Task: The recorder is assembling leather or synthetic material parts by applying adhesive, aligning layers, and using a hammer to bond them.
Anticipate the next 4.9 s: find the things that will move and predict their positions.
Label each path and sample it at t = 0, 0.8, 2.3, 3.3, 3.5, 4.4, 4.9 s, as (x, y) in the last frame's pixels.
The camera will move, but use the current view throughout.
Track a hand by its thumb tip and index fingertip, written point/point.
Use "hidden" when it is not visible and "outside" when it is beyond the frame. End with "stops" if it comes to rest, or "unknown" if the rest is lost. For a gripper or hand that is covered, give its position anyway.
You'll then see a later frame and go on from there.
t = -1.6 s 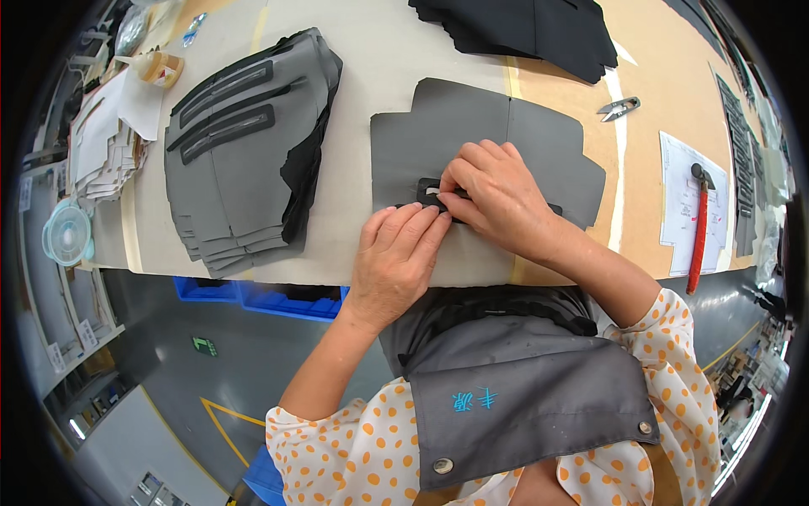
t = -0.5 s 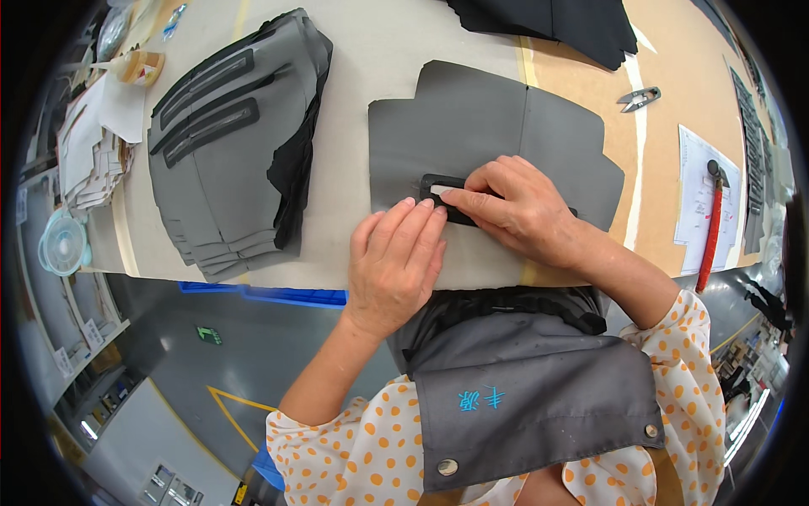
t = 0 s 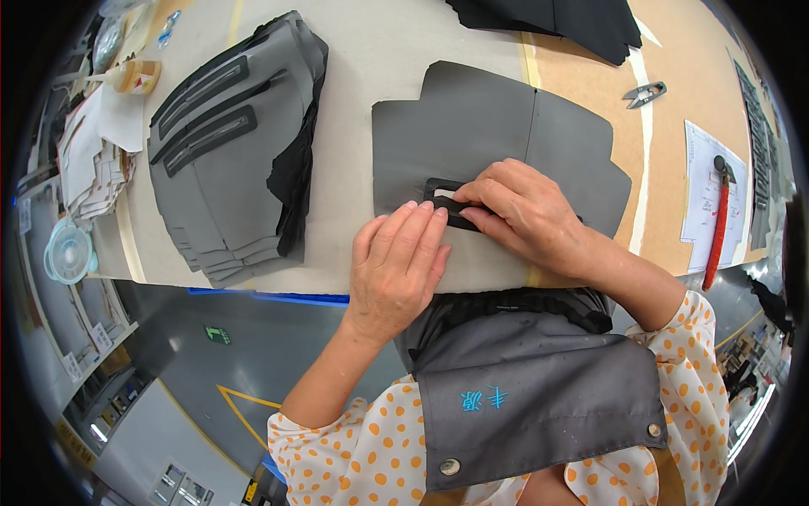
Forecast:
left hand: (440, 246)/(441, 211) (409, 234)/(434, 199) (380, 237)/(416, 204) (401, 237)/(445, 201) (403, 239)/(447, 205) (423, 248)/(458, 209) (422, 248)/(468, 213)
right hand: (472, 215)/(467, 198) (488, 228)/(455, 201) (483, 229)/(451, 204) (495, 218)/(471, 202) (499, 222)/(473, 204) (507, 227)/(484, 208) (509, 227)/(496, 219)

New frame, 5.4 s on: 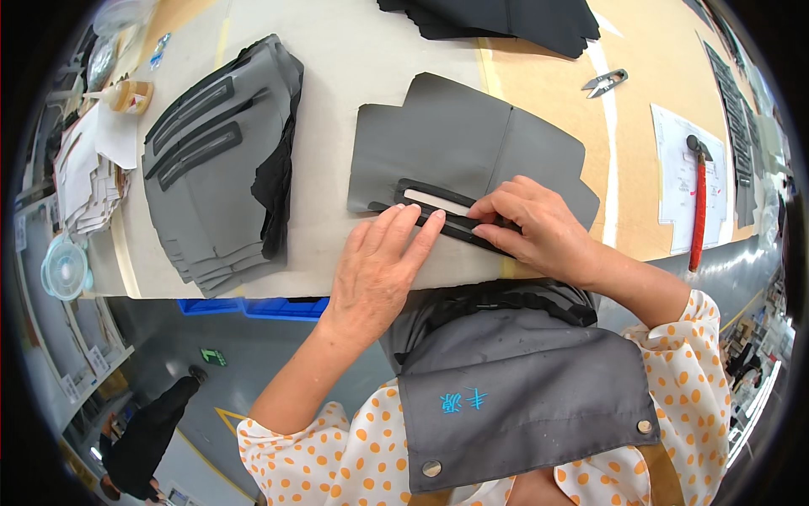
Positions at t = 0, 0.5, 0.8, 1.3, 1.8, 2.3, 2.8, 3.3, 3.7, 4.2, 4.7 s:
left hand: (404, 254)/(437, 215) (402, 255)/(442, 218) (407, 254)/(448, 218) (427, 261)/(447, 220) (426, 265)/(467, 231) (428, 265)/(464, 234) (428, 265)/(462, 227) (426, 264)/(461, 228) stops
right hand: (484, 232)/(478, 214) (490, 228)/(469, 216) (497, 236)/(471, 217) (491, 233)/(480, 215) (503, 238)/(485, 221) (510, 249)/(485, 224) (508, 249)/(483, 225) (506, 242)/(490, 224) (510, 253)/(485, 226) stops

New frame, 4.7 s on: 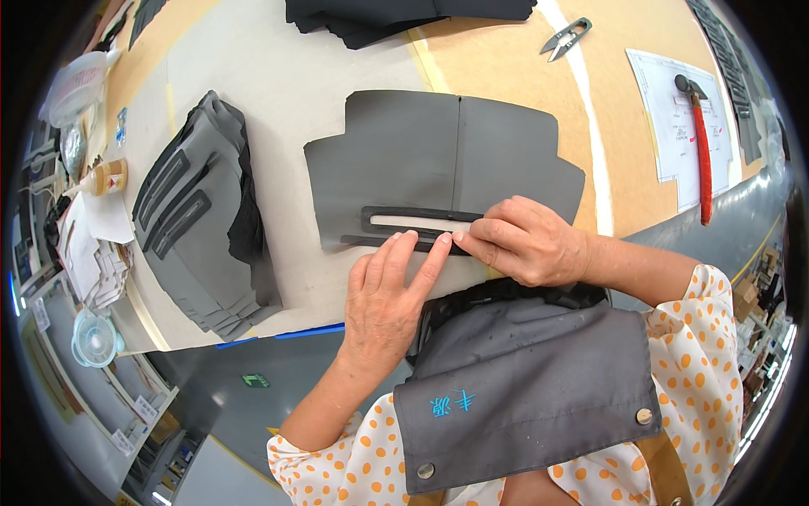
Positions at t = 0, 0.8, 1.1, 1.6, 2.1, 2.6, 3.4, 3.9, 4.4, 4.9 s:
left hand: (411, 277)/(443, 239) (414, 278)/(442, 239) (405, 279)/(450, 238) (401, 277)/(453, 233) (428, 278)/(458, 235) (428, 279)/(463, 235) (463, 273)/(482, 233) (473, 273)/(493, 235) (482, 276)/(496, 238) (482, 277)/(496, 239)
right hand: (491, 252)/(467, 232) (496, 247)/(470, 234) (494, 251)/(473, 234) (501, 245)/(478, 232) (505, 247)/(480, 233) (512, 244)/(487, 229) (526, 239)/(504, 229) (534, 237)/(512, 231) (541, 243)/(517, 232) (546, 247)/(520, 235)

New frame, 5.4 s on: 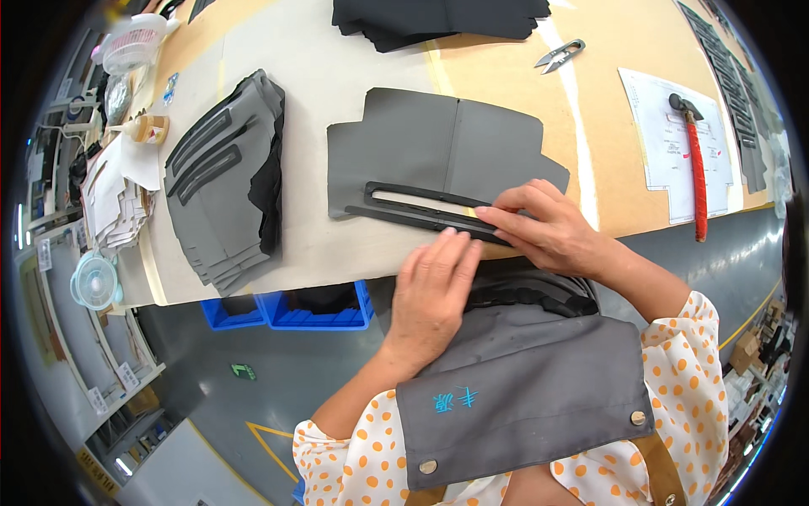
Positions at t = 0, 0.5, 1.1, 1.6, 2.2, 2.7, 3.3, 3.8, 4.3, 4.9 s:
gray leather panel with slot and black reverse: (445, 161) (442, 161) (442, 168) (439, 147) (438, 144) (430, 143) (437, 142) (433, 140) (437, 139) (439, 140)
red-handled hammer: (696, 156) (696, 156) (696, 156) (692, 144) (645, 152) (518, 176) (494, 205) (509, 189) (507, 191) (530, 181)
left hand: (451, 273)/(470, 238) (405, 255)/(420, 216) (409, 259)/(425, 218) (426, 247)/(436, 199) (422, 247)/(431, 197) (387, 223)/(383, 201) (389, 219)/(390, 205) (387, 218)/(389, 207) stops
right hand: (504, 235)/(483, 214) (475, 237)/(444, 216) (479, 227)/(459, 202) (694, 163)/(705, 163) (634, 185)/(629, 179) (529, 205)/(520, 158) (503, 213)/(457, 182) (510, 207)/(465, 175) (515, 201)/(462, 176) (520, 190)/(485, 148)

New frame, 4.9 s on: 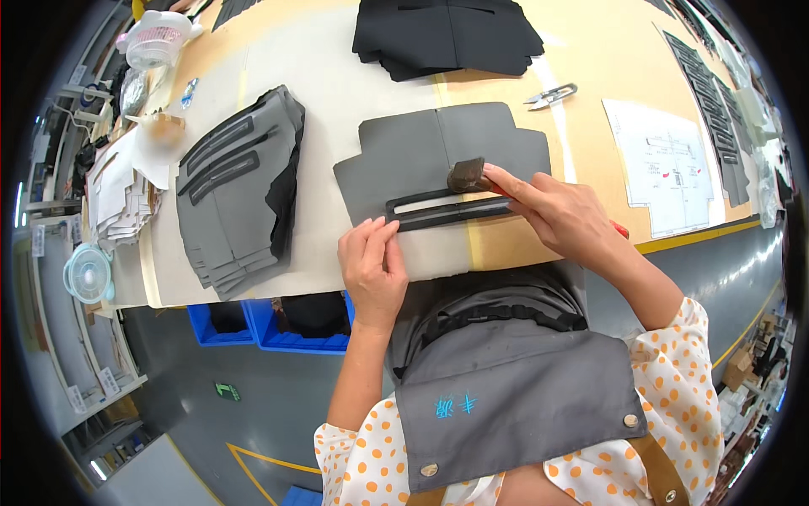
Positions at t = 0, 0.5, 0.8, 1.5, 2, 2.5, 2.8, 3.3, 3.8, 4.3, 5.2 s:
gray leather panel with slot and black reverse: (442, 162) (442, 160) (441, 156) (444, 166) (444, 168) (440, 168) (438, 163) (437, 160) (453, 65) (436, 45) (446, 35)
gray leather panel with black-framed slit: (238, 201) (238, 201) (238, 201) (238, 201) (238, 201) (238, 201) (238, 201) (238, 201) (238, 201) (238, 201) (216, 224)
red-handled hammer: (525, 196) (512, 214) (516, 199) (513, 200) (537, 218) (644, 168) (669, 176) stops
left hand: (390, 237)/(393, 225) (386, 238)/(390, 223) (399, 238)/(411, 216) (406, 245)/(435, 219) (404, 244)/(434, 218) (391, 247)/(416, 218) (397, 237)/(407, 209) (410, 231)/(409, 205) (335, 44)/(316, 23) (232, 290)/(279, 271) outside
right hand: (515, 206)/(486, 167) (512, 226)/(465, 196) (506, 214)/(475, 175) (515, 222)/(502, 176) (532, 231)/(503, 195) (634, 180)/(638, 150) (614, 180)/(622, 148) (529, 214)/(518, 194) (534, 12)/(526, 3) (469, 7)/outside (204, 186)/(205, 164)

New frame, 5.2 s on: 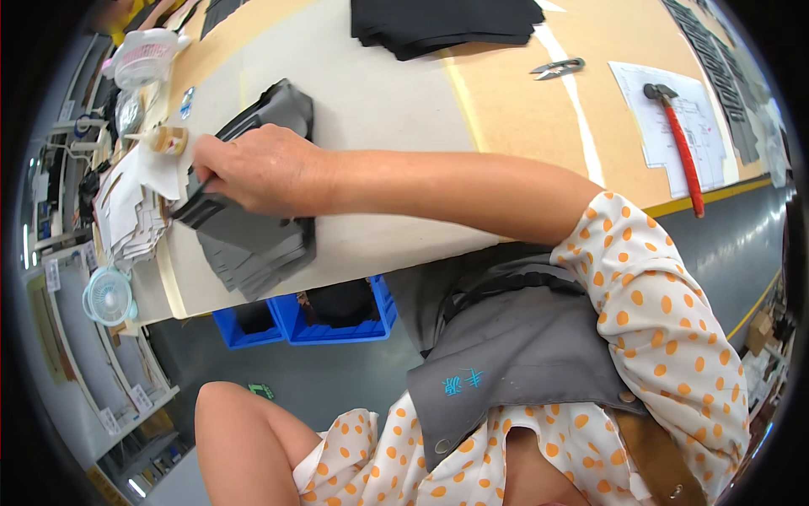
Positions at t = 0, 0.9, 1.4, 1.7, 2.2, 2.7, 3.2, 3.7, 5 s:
gray leather panel with black-framed slit: (240, 218) (510, 146) (459, 188) (493, 191) (487, 178) (479, 165) (477, 166) (480, 168) (495, 168)
metal thread snips: (559, 68) (617, 67) (543, 114) (506, 106) (510, 114) (513, 156) (512, 160) (511, 165) (524, 137)
left hand: outside outside (438, 146)/(427, 143) (454, 161)/(457, 162) (441, 170)/(445, 171) (444, 168)/(447, 169) (447, 171)/(449, 173) (453, 174)/(455, 175) (415, 148)/(423, 161)
right hand: (224, 181)/(223, 159) (598, 69)/(600, 63) (519, 137)/(507, 145) (491, 123)/(483, 136) (504, 128)/(488, 128) (507, 181)/(503, 154) (507, 187)/(507, 158) (508, 192)/(507, 164) (482, 155)/(525, 142)

